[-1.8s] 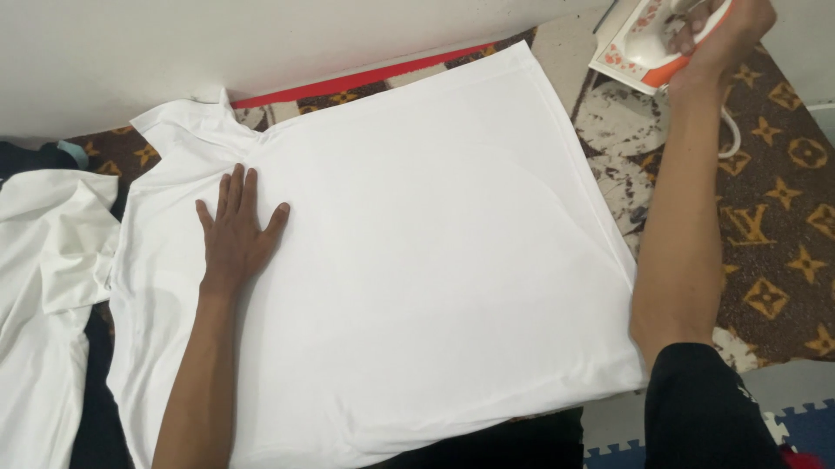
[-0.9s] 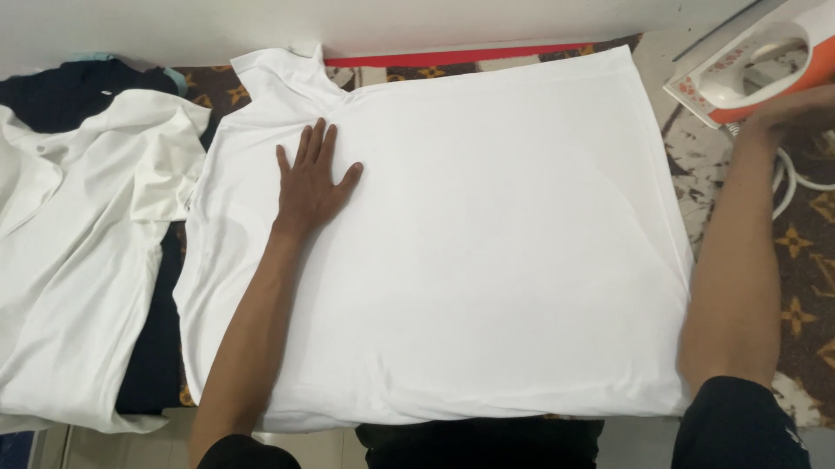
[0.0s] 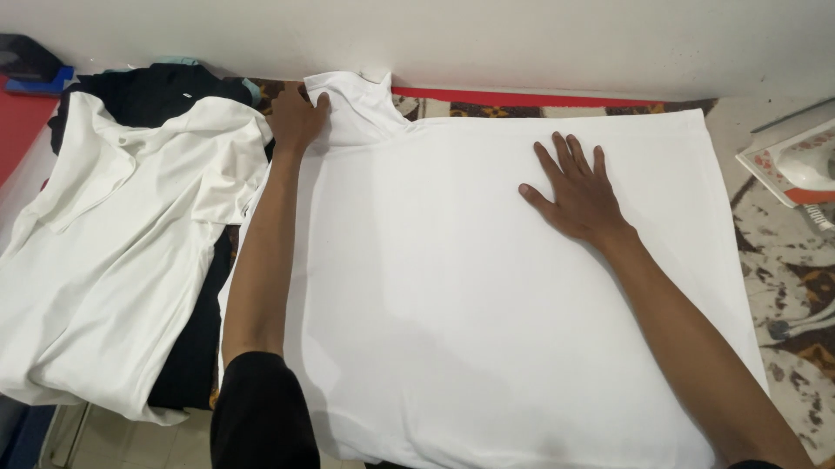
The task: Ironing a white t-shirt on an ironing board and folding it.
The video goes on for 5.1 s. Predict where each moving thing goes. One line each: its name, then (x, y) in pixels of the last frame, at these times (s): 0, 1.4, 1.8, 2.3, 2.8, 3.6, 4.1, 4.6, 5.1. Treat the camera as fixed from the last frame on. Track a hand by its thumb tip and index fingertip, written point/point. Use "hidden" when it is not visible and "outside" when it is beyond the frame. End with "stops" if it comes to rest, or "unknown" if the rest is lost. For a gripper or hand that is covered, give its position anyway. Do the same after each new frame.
white iron with orange handle: (801, 162) (801, 162) (801, 162) (801, 162) (801, 162) (826, 149) (756, 109) (665, 56) (367, 142)
left hand: (324, 96)/(306, 92) (314, 210)/(310, 195) (294, 161)/(269, 147) (288, 162)/(264, 142) (283, 162)/(282, 153) (295, 167)/(292, 154) (297, 163)/(292, 149) stops
right hand: (523, 188)/(538, 146) (517, 186)/(526, 156) (443, 172)/(438, 156) (437, 122)/(434, 105) (434, 142)/(425, 130) outside unknown

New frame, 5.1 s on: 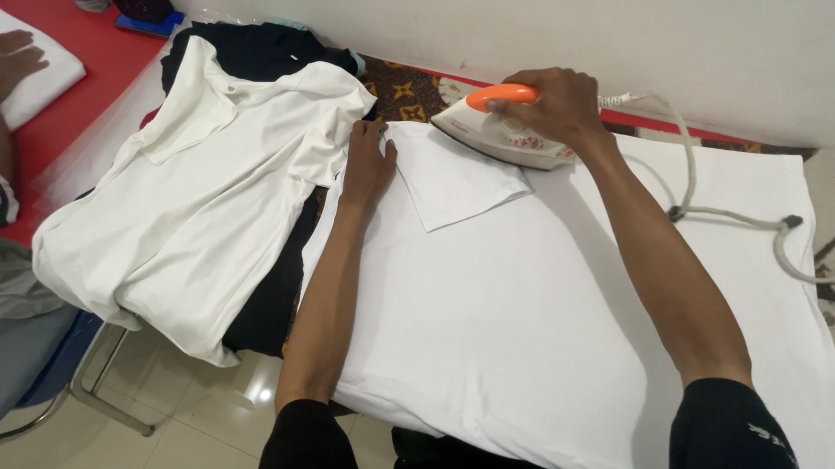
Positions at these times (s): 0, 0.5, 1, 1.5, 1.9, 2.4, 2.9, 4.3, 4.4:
white iron with orange handle: (505, 128) (513, 159) (488, 165) (453, 141) (470, 186) (477, 188) (480, 176) (638, 170) (689, 180)
left hand: (389, 141)/(386, 125) (387, 140)/(385, 125) (372, 139)/(385, 128) (373, 125)/(377, 126) (369, 111)/(374, 124) (381, 122)/(380, 134) (390, 140)/(383, 126) stops
right hand: (492, 100)/(502, 99) (499, 153)/(502, 147) (466, 159)/(462, 139) (422, 118)/(456, 119) (455, 188)/(452, 176) (457, 188)/(450, 167) (456, 166)/(462, 149) (622, 129)/(661, 132) (680, 136)/(722, 156)

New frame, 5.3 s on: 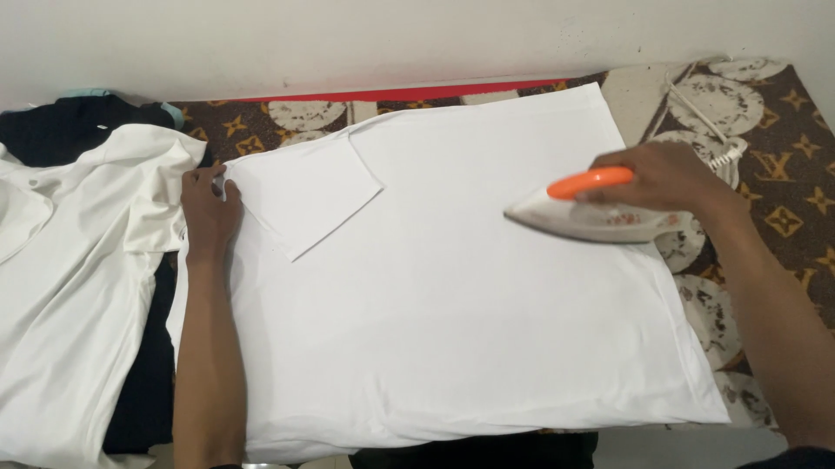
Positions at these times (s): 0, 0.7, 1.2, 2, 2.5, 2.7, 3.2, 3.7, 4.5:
white iron with orange handle: (596, 208) (615, 268) (690, 310) (704, 50) (721, 70) (718, 68) (668, 99) hidden hidden
left hand: (227, 181)/(224, 167) (224, 180)/(222, 166) (224, 181)/(222, 166) (229, 176)/(227, 161) (229, 178)/(226, 164) (235, 177)/(221, 156) (238, 351)/(222, 322) (244, 452)/(229, 424) (233, 426)/(257, 425)
right hand: (581, 198)/(596, 199) (624, 274)/(631, 270) (721, 306)/(688, 293) (741, 38)/(722, 56) (739, 78)/(724, 78) (732, 78)/(735, 60) (688, 93)/(681, 92) (351, 321)/(329, 268) (324, 382)/(306, 337)

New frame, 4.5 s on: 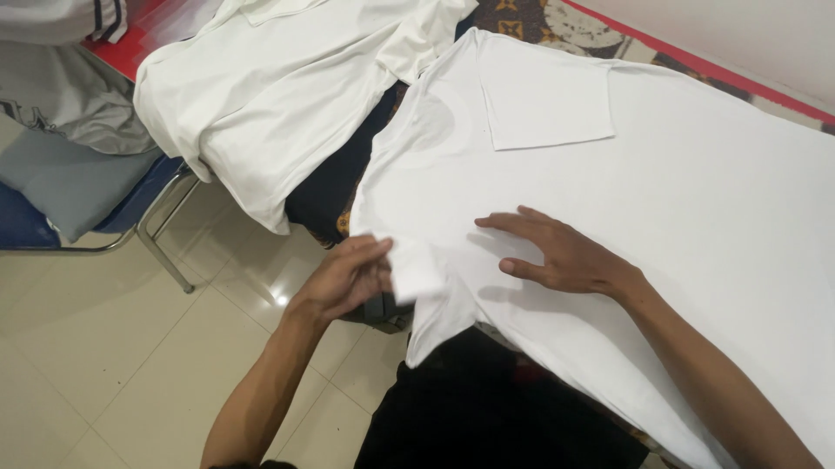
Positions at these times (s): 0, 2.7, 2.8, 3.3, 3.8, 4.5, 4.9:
white iron with orange handle: hidden outside (767, 173) (520, 207) (484, 206) (456, 221) (505, 238)
left hand: (381, 247)/(397, 260) (382, 207)/(386, 204) (382, 209)/(387, 203) (379, 203)/(381, 196) (372, 203)/(380, 192) stops
right hand: (495, 260)/(479, 219) (821, 168)/(826, 146) (791, 161)/(797, 138) (499, 184)/(534, 178) (456, 195)/(482, 180) (427, 221)/(453, 201) (488, 243)/(511, 229)

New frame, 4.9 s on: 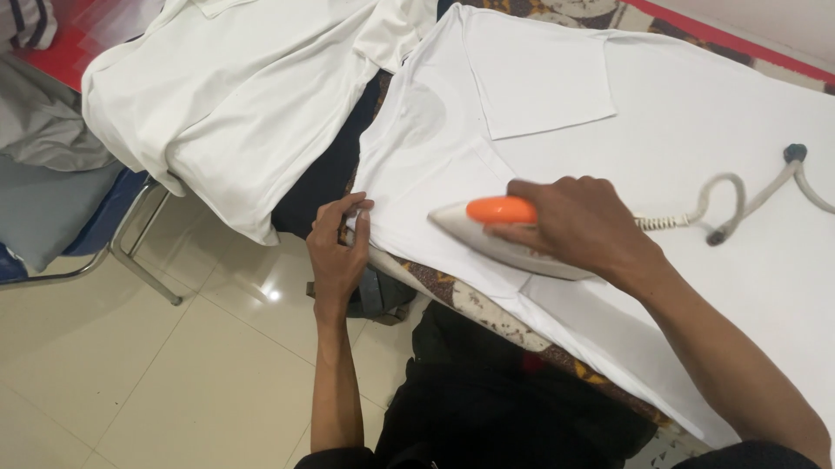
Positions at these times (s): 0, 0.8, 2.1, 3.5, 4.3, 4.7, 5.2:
white iron with orange handle: (511, 236) (501, 223) (528, 213) (435, 176) (439, 188) (458, 190) (451, 209)
left hand: (364, 213)/(365, 196) (362, 213)/(364, 197) (360, 212)/(364, 197) (351, 212)/(344, 200) (339, 213)/(333, 206) (355, 228)/(354, 230) (351, 224)/(344, 236)
right hand: (494, 243)/(516, 224) (491, 239)/(495, 208) (505, 208)/(518, 191) (404, 163)/(433, 146) (406, 186)/(429, 166) (427, 183)/(448, 166) (423, 213)/(442, 191)

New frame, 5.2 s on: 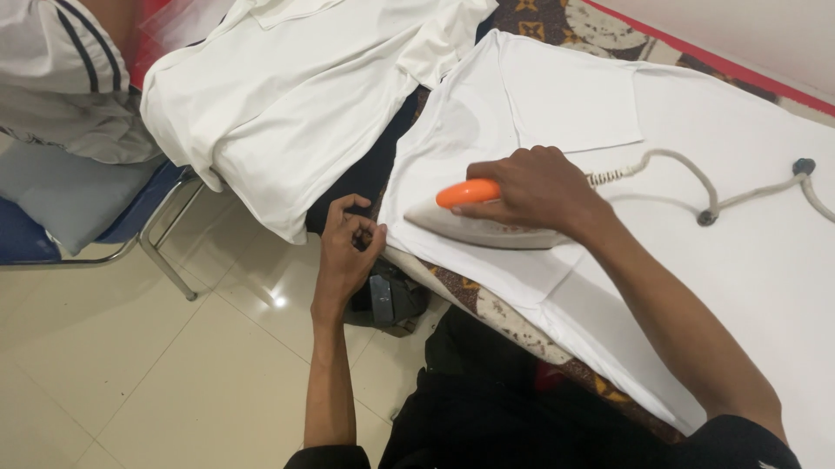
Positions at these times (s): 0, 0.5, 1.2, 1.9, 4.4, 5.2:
white iron with orange handle: (485, 216) (497, 250) (566, 252) (679, 209) outside hidden
left hand: (384, 226)/(376, 237) (385, 226)/(378, 237) (384, 223)/(378, 235) (380, 228)/(377, 237) (391, 225)/(366, 229) (409, 235)/(396, 234)
right hand: (459, 218)/(476, 199) (493, 265)/(487, 240) (552, 246)/(568, 234) (660, 177)/(687, 186) outside (521, 56)/(537, 32)

